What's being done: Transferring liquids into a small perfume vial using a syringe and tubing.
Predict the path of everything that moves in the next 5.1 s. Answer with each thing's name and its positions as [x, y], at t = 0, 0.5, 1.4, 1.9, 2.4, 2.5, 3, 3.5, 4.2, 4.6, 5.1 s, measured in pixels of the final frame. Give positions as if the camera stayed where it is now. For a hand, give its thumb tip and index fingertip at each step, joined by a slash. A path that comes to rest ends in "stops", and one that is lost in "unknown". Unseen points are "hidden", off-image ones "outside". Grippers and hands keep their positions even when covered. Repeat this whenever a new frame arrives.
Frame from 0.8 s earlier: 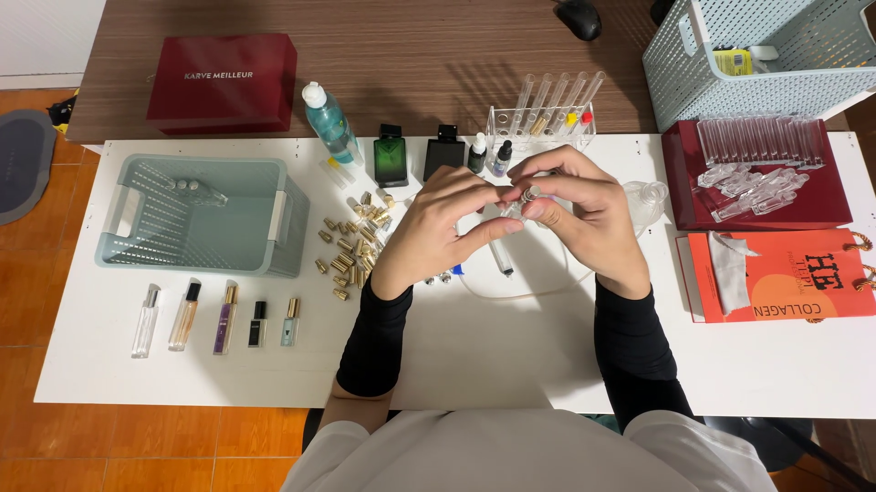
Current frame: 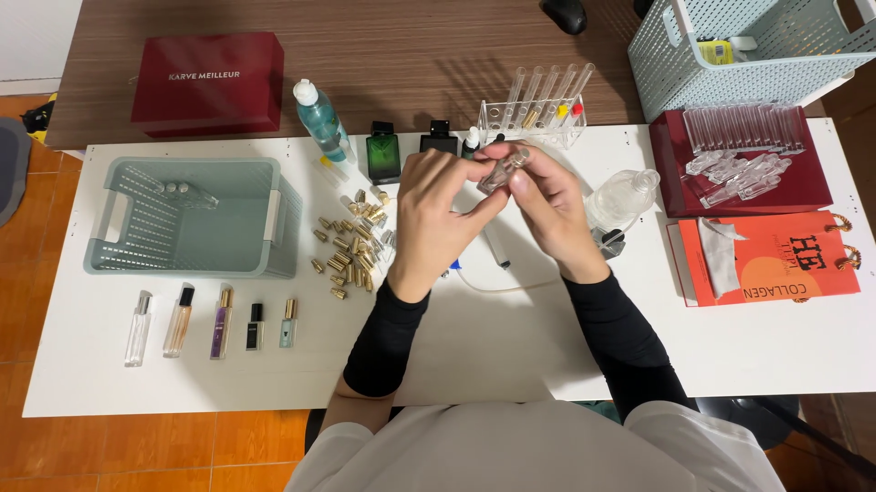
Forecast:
clear glass perfume vial with silver sprayer: [502, 171] [548, 163] [712, 192] [618, 229] [619, 208] [615, 208] hidden hidden [643, 203] [625, 210] [624, 222]
left hand: [508, 192]/[491, 174] [381, 166]/[397, 196] [320, 169]/[359, 222] [356, 170]/[379, 229] [476, 105]/[435, 155] [493, 108]/[449, 155] [507, 111]/[466, 139] [493, 85]/[480, 105] [528, 117]/[537, 85] [350, 93]/outside [513, 60]/[476, 110]
right hand: [513, 175]/[490, 158] [567, 154]/[529, 156] [759, 199]/[722, 195] [666, 193]/[624, 185] [641, 184]/[648, 174] [635, 185]/[649, 176] [610, 192]/[632, 192] [591, 194]/[615, 196] [682, 176]/[687, 186] [658, 187]/[671, 195] [657, 206]/[664, 210]

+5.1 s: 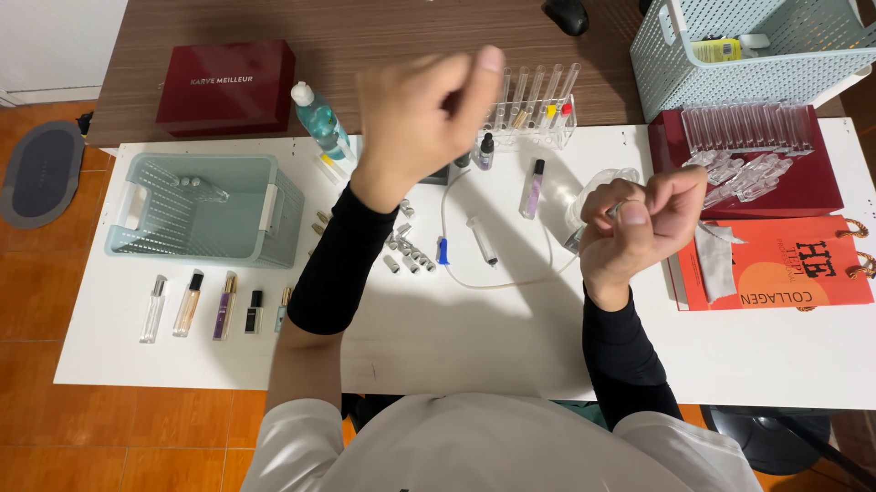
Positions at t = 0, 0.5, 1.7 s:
left hand: [482, 53]/[456, 103] [514, 94]/[469, 108] [477, 84]/[455, 108]
right hand: [640, 198]/[655, 205] [626, 157]/[645, 170] [601, 170]/[617, 169]

